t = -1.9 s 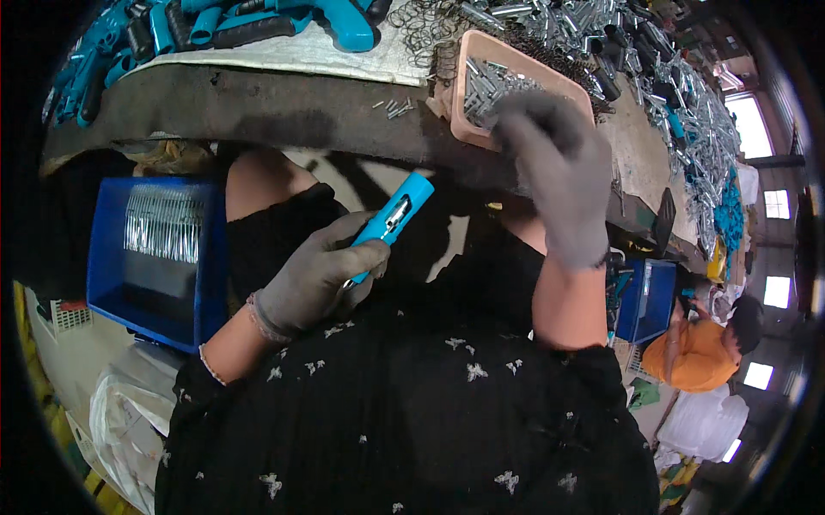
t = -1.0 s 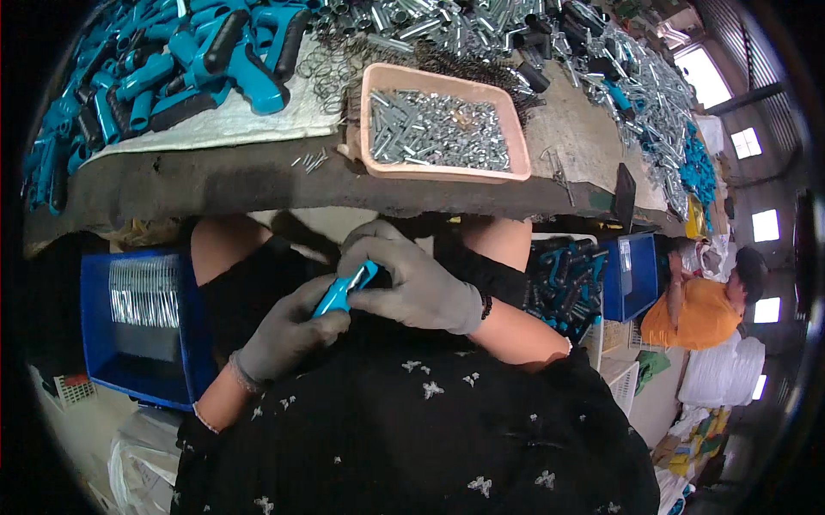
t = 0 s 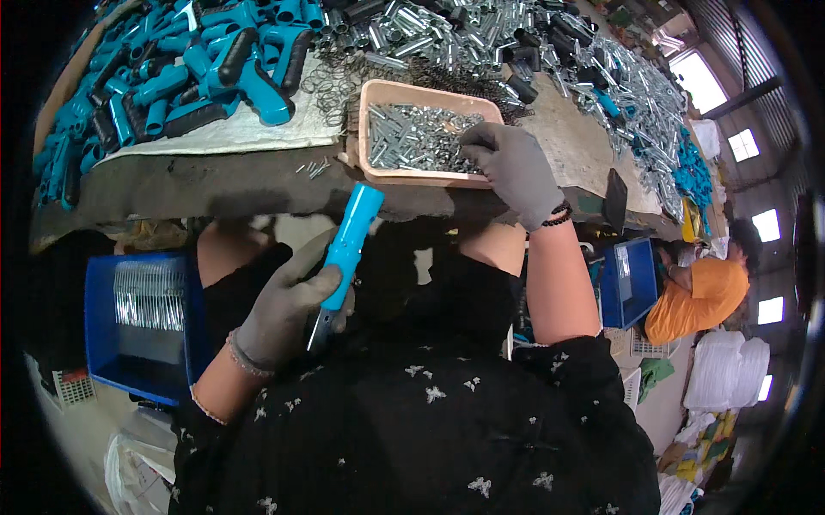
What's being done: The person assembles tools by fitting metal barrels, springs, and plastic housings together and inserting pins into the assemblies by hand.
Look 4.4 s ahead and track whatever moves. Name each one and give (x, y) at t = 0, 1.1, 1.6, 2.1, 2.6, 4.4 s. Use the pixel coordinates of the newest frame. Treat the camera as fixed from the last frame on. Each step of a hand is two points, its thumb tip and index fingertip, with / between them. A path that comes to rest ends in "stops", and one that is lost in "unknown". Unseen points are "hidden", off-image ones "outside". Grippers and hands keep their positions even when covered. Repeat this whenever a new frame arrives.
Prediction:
teal barrel housing with metal tip: (346, 251) (353, 257) (319, 257) (312, 245) (323, 263) (374, 241)
black plastic sleeve: (521, 89) (521, 89) (521, 89) (521, 89) (521, 89) (571, 163)
left hand: (336, 264)/(354, 237) (344, 290)/(346, 257) (308, 246)/(337, 244) (274, 227)/(338, 217) (282, 241)/(349, 269) (363, 235)/(381, 232)
right hand: (473, 150)/(472, 143) (363, 276)/(362, 269) (458, 149)/(460, 140) (359, 248)/(353, 231) (344, 275)/(350, 261) (598, 145)/(554, 114)

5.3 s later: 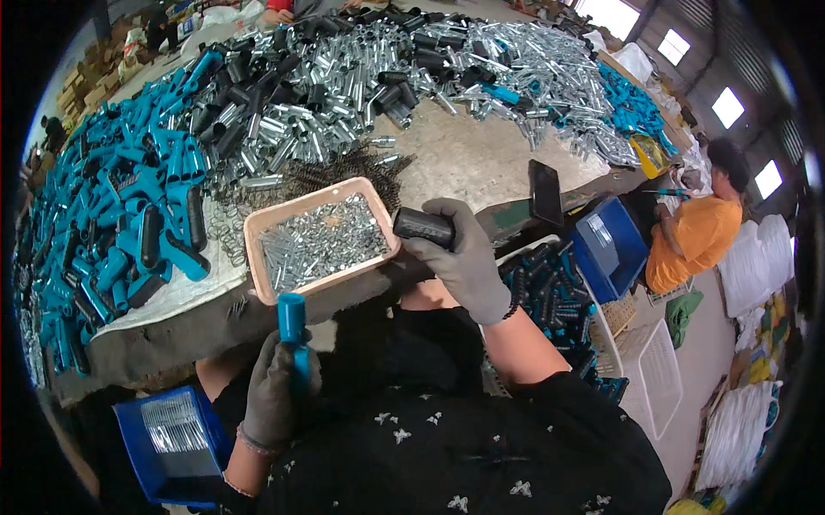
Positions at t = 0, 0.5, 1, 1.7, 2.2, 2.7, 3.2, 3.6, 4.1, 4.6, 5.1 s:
teal barrel housing with metal tip: (295, 341) (329, 379) (344, 391) (297, 375) (281, 379) (281, 377) (229, 392) (214, 397) (256, 421) (286, 425) (298, 414)
black plastic sleeve: (424, 228) (360, 353) (352, 359) (289, 345) (272, 349) (288, 364) (217, 380) (200, 390) (261, 410) (301, 417) (312, 406)
teal and black pistol-grip handle: (187, 206) (187, 206) (187, 206) (187, 206) (187, 206) (187, 206) (187, 206) (166, 181) (313, 340) (375, 374) (389, 373)
long thin coil spring: hidden hidden hidden hidden (416, 150) (299, 338) (229, 356) (203, 356) (290, 381) hidden hidden
left hand: (284, 347)/(302, 336) (316, 390)/(332, 379) (337, 373)/(364, 368) (280, 349)/(308, 347) (272, 358)/(294, 351) (298, 375)/(299, 358) (241, 394)/(239, 374) (215, 400)/(219, 386) (280, 414)/(268, 394) (329, 434)/(308, 403) (335, 424)/(317, 400)
right hand: (411, 246)/(424, 210) (375, 376)/(341, 327) (365, 371)/(331, 326) (372, 144)/(382, 135) (433, 146)/(441, 153) (321, 332)/(306, 329) (177, 245)/(185, 217) (162, 198)/(175, 169) (308, 366)/(305, 335) (374, 404)/(357, 374) (415, 383)/(386, 389)

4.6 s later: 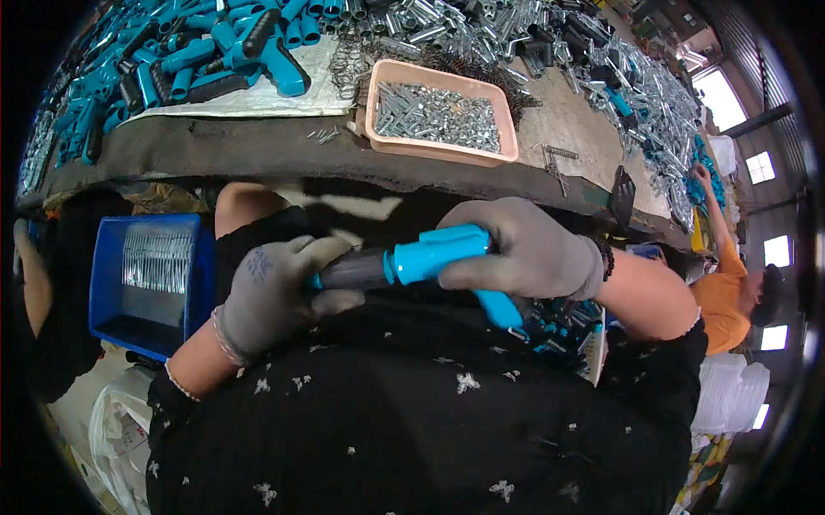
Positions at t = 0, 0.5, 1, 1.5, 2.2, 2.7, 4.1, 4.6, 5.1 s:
teal barrel housing with metal tip: (317, 279) (335, 273) (353, 273) (336, 294) (362, 272) hidden (312, 238) (295, 259) (300, 269)
black plastic sleeve: (353, 270) (368, 265) (393, 266) (362, 292) hidden hidden (252, 231) (239, 250) (247, 276)
teal and black pistol-grip handle: (464, 254) (478, 259) (498, 238) (465, 284) (438, 278) (422, 224) (206, 224) (188, 242) (194, 277)
left hand: (365, 307)/(356, 263) (377, 298)/(362, 267) (392, 293)/(379, 243) (365, 329)/(364, 290) (376, 292)/(382, 272) (377, 262)/(379, 256) (309, 240)/(328, 233) (306, 246)/(329, 246) (324, 276)/(354, 270)
right hand: (452, 284)/(437, 249) (493, 283)/(474, 272) (491, 282)/(527, 198) (503, 230)/(484, 191) (505, 263)/(481, 217) (581, 326)/(563, 313) (396, 266)/(401, 244) (382, 271)/(375, 258) (373, 266)/(368, 251)

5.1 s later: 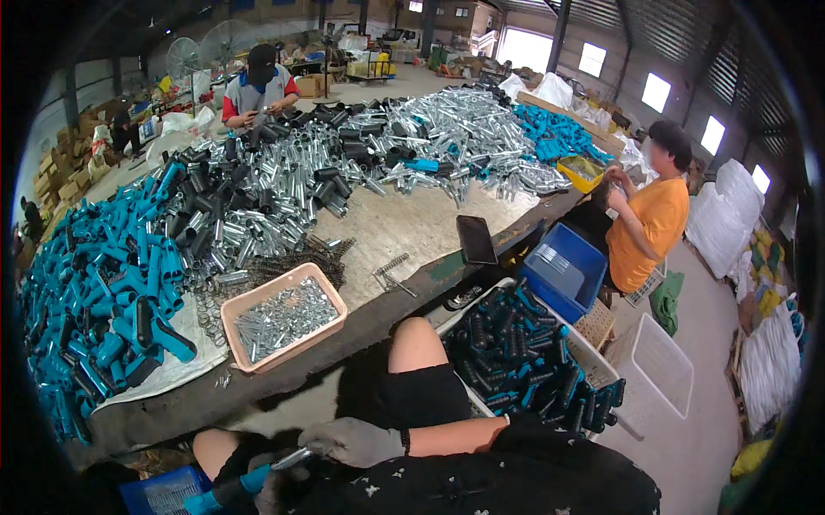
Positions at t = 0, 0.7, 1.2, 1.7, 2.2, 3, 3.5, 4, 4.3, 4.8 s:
teal barrel housing with metal tip: (263, 475) (260, 476) (266, 473) (273, 476) (275, 472) (313, 427) (333, 427) (322, 429) hidden hidden
black plastic sleeve: (229, 492) (229, 492) (235, 490) (239, 491) (244, 488) (335, 410) (345, 416) hidden hidden hidden
teal and black pistol-grip handle: (200, 503) (202, 504) (204, 502) (207, 504) (209, 500) (385, 386) (371, 403) (349, 407) (347, 413) (343, 422)
left hand: (272, 473)/(294, 459) (244, 430)/(256, 422) (278, 472)/(278, 457) (282, 472)/(285, 460) (290, 469)/(293, 452) (318, 437)/(301, 413) (289, 417)/(280, 407) (285, 416)/(277, 405) (348, 440)/(344, 433) (336, 423)/(337, 415)
right hand: (313, 447)/(304, 439) (310, 453)/(305, 443) (319, 448)/(315, 442) (329, 447)/(322, 443) (320, 453)/(329, 445) (323, 395)/(316, 400) (351, 401)/(360, 403) (334, 415)/(337, 409) (357, 440)/(366, 436) (343, 438)/(346, 434)

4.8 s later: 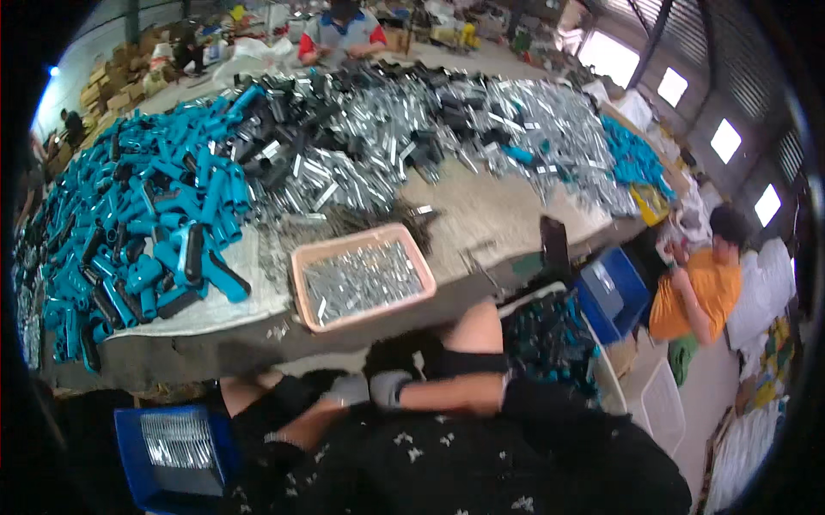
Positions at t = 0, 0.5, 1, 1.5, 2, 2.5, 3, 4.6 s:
teal and black pistol-grip handle: (381, 390) (374, 397) (643, 387) hidden hidden hidden hidden hidden
left hand: (364, 385)/(366, 377) (368, 409)/(370, 387) (425, 413)/(431, 365) (376, 413)/(382, 379) (218, 321)/(198, 299) (215, 317)/(201, 300) (211, 325)/(200, 310) (386, 435)/(377, 381)
right hand: (368, 402)/(371, 398) (402, 402)/(405, 396) (636, 416)/(647, 378) (608, 411)/(614, 405) (465, 247)/(469, 222) (443, 168)/(450, 168) (468, 157)/(477, 158) (373, 412)/(363, 401)

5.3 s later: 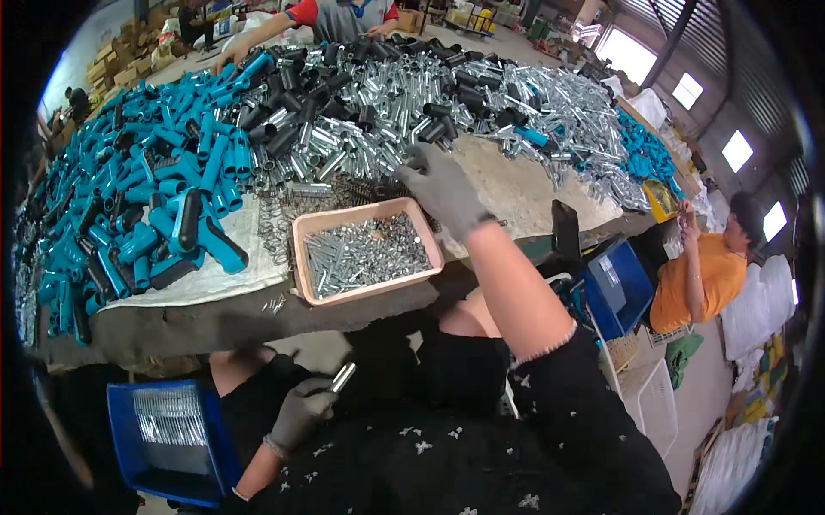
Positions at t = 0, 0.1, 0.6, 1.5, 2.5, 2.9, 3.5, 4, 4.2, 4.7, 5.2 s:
shiny metal barrel: (342, 379) (342, 385) (337, 377) (336, 383) (335, 383) (324, 383) (320, 364) (329, 231) (337, 232) (360, 229) (362, 230)
tangled dark coil springs: hidden hidden hidden hidden hidden (401, 157) (370, 244) (364, 279) (361, 270) (382, 281) (386, 280)
left hand: (334, 399)/(337, 389) (330, 401)/(329, 389) (331, 399)/(329, 399) (322, 397)/(322, 395) (322, 395)/(320, 394) (310, 394)/(310, 394) (305, 385)/(311, 372) (341, 272)/(335, 254) (346, 271)/(351, 264) (362, 277)/(363, 261) (366, 298)/(360, 265)
right hand: (405, 181)/(414, 172) (391, 172)/(404, 163) (374, 178)/(376, 171) (389, 191)/(399, 175) (365, 195)/(357, 175) (391, 136)/(394, 129) (385, 220)/(385, 212) (378, 274)/(379, 265) (377, 268)/(374, 262) (386, 271)/(385, 262) (391, 283)/(389, 268)

